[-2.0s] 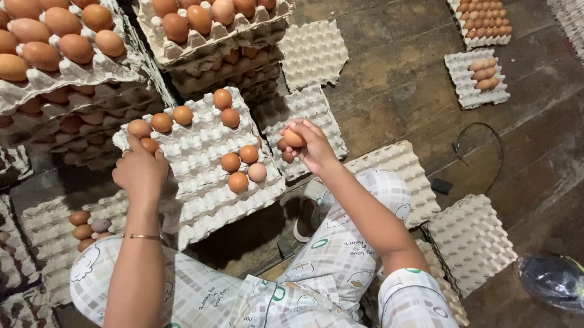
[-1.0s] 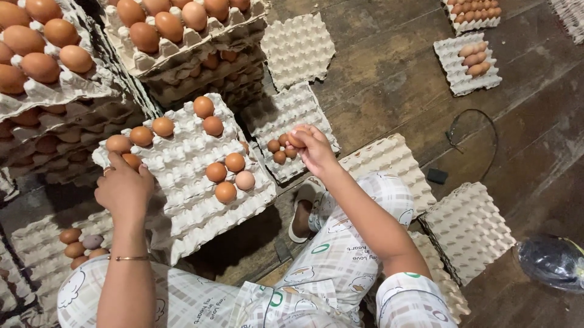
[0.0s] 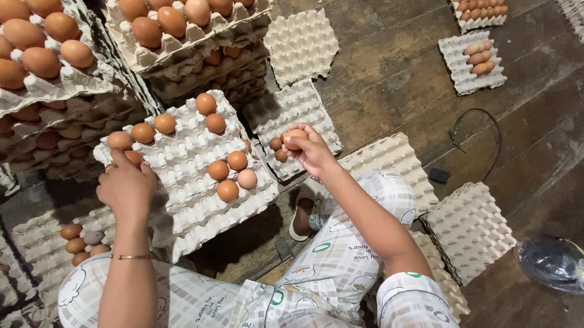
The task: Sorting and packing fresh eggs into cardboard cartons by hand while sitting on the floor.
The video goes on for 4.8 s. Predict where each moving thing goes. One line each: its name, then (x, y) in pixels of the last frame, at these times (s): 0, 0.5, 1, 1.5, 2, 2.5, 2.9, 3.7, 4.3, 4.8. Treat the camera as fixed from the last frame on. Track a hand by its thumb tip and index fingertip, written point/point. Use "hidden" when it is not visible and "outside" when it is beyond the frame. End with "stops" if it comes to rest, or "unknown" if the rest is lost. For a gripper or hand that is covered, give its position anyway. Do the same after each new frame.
brown egg: (295, 138) (310, 125) (309, 121) (313, 124) (323, 132) (330, 125) (321, 131) (309, 142) (312, 149) (288, 190)
brown egg: (205, 103) (205, 103) (205, 103) (205, 103) (205, 103) (205, 103) (205, 103) (217, 103) (209, 119) (272, 175)
left hand: (143, 164)/(116, 155) (143, 165)/(115, 156) (144, 164)/(117, 156) (144, 164)/(118, 157) (141, 165)/(114, 160) (140, 164)/(113, 162) (143, 166)/(108, 157) (216, 104)/(203, 89) (221, 123)/(207, 102) (252, 151)/(266, 161)
right hand: (290, 141)/(292, 129) (302, 129)/(307, 116) (310, 126)/(308, 111) (316, 122)/(310, 110) (334, 107)/(323, 123) (324, 120)/(329, 116) (339, 106)/(321, 120) (307, 121)/(301, 129) (306, 127)/(303, 135) (280, 157)/(269, 173)

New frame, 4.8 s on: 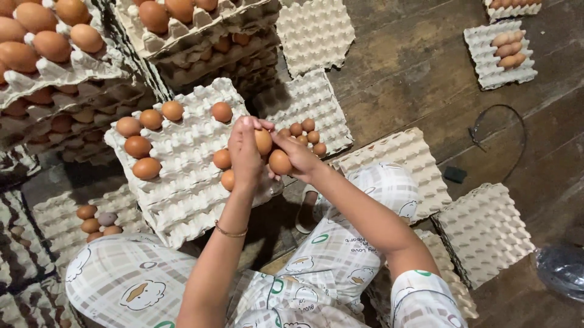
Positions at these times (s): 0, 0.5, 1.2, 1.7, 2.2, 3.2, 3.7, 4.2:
brown egg: (280, 162) (296, 138) (288, 152) (261, 150) (253, 140) (240, 146) (238, 148) (243, 131)
brown egg: (261, 142) (272, 124) (269, 136) (238, 132) (214, 135) (165, 141) (183, 140) (191, 140)
dark brown egg: (138, 146) (138, 146) (138, 146) (138, 146) (153, 140) (190, 127) (211, 125) (212, 127)
left hand: (244, 118)/(257, 130) (254, 127)/(261, 121) (275, 151)/(262, 124) (241, 137)/(243, 136) (167, 122)/(173, 135) (189, 144)/(186, 110) (209, 147)/(201, 109) (220, 143)/(204, 116)
right hand: (274, 129)/(263, 144) (275, 135)/(282, 109) (274, 137)/(271, 123) (251, 124)/(236, 116) (247, 108)/(233, 121) (224, 117)/(216, 132) (219, 137)/(213, 112) (227, 131)/(217, 111)

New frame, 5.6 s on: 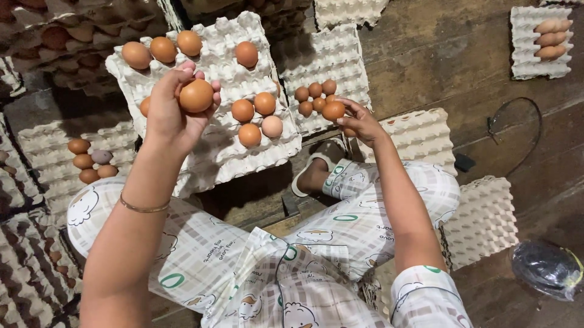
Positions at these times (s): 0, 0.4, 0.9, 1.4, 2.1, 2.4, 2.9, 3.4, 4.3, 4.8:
brown egg: (349, 129) (343, 123) (303, 105) (317, 108) (323, 100) (324, 98) (327, 95) (271, 75) (86, 169) (112, 169)
brown egg: (196, 96) (207, 97) (227, 95) (226, 95) (203, 72) (198, 73) (193, 77) (191, 126) hidden hidden
dark brown egg: (334, 110) (330, 102) (283, 82) (298, 83) (312, 117) (307, 116) (305, 117) hidden hidden hidden
left hand: (187, 69)/(189, 64) (198, 85)/(199, 69) (217, 79)/(228, 78) (209, 79)/(231, 86) (182, 59)/(205, 65) (177, 65)/(201, 66) (175, 61)/(203, 63) (186, 82)/(226, 97) (96, 168)/(82, 168) (135, 169)/(139, 169)
right hand: (336, 123)/(336, 99) (335, 111)/(336, 89) (300, 97)/(292, 60) (316, 91)/(303, 63) (309, 119)/(317, 112) (303, 123)/(312, 115) (344, 83)/(330, 77) (285, 87)/(277, 53) (163, 174)/(154, 151) (164, 174)/(155, 153)

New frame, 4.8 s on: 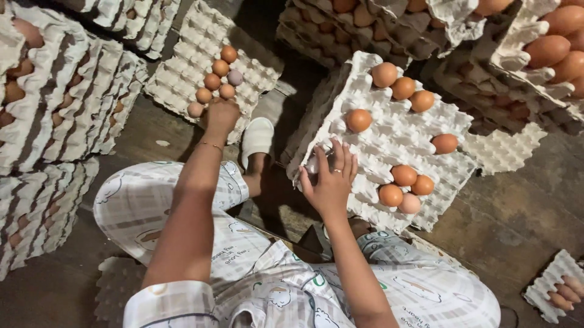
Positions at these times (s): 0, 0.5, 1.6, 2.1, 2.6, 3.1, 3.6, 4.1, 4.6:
brown egg: (231, 102) (238, 114) stops
pale pinkish egg: (410, 203) (410, 203) (410, 203) (410, 203) (410, 203) (415, 206) (420, 209) (422, 206) (435, 198)
left hand: (234, 108)/(235, 110) (231, 111)/(230, 98) (207, 81)/(196, 69) (207, 77)/(201, 66) (366, 115)/(374, 86) (407, 138)/(404, 135) (428, 176)/(444, 147) (432, 190)/(423, 184) (470, 182)/(479, 176)
right hand: (301, 166)/(315, 149) (303, 167)/(318, 151) (307, 165)/(319, 150) (306, 165)/(319, 149) (315, 164)/(328, 147) (419, 184)/(425, 185) (418, 211)/(425, 204) (425, 219)/(445, 196) (438, 188)/(415, 176)

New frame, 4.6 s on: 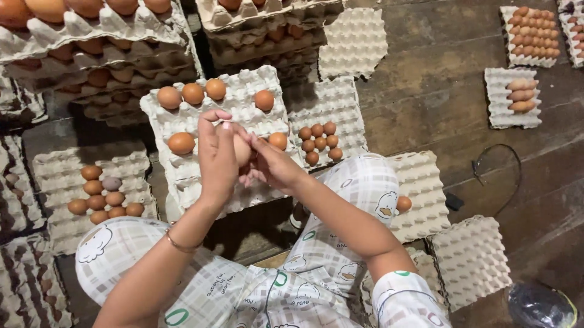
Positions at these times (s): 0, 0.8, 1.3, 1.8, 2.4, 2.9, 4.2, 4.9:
pale pinkish egg: (238, 149) (245, 140) (250, 142) (7, 110) (76, 218) (97, 208) (77, 208) (77, 208)
brown egg: (277, 141) hidden hidden hidden hidden hidden (287, 129) (287, 126)
left hand: (226, 123)/(228, 115) (233, 126)/(254, 124) (240, 133)/(254, 129) outside/(43, 82) (90, 213)/(73, 215) (112, 205)/(100, 205) (262, 136)/(263, 113) (288, 144)/(281, 110)
right hand: (254, 136)/(237, 142) (256, 135)/(257, 129) (271, 121)/(251, 125) (240, 156)/(232, 144) (235, 201)/(217, 182) (250, 181)/(244, 166) (288, 141)/(282, 121) (303, 95)/(281, 111)

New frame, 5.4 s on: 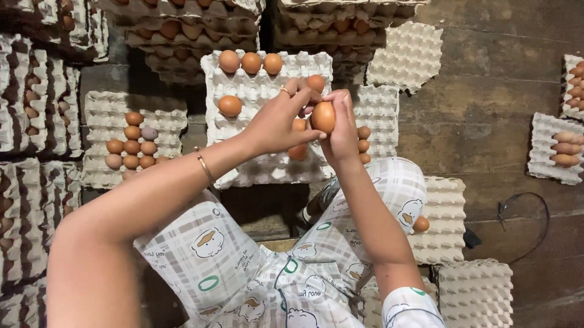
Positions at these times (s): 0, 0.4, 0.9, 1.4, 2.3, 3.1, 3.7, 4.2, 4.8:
brown egg: (323, 118) (318, 111) (315, 122) (317, 128) (317, 120) (316, 127) (250, 86) (226, 127) hidden
brown egg: (297, 150) (297, 150) (297, 150) (297, 150) (297, 150) (297, 150) (298, 150) (296, 142) (276, 123)
left hand: (318, 137)/(316, 105) (308, 129)/(311, 98) (305, 141)/(310, 109) (309, 148)/(313, 114) (319, 140)/(319, 104) (322, 144)/(323, 112) (248, 47)/(257, 73) (245, 98)/(252, 120) (273, 138)/(276, 105)
right hand: (337, 94)/(325, 99) (306, 115)/(319, 98) (301, 120)/(311, 106) (314, 113)/(313, 117) (348, 108)/(321, 99) (336, 111)/(324, 121) (293, 155)/(313, 152) (297, 158)/(297, 129) (282, 139)/(284, 101)

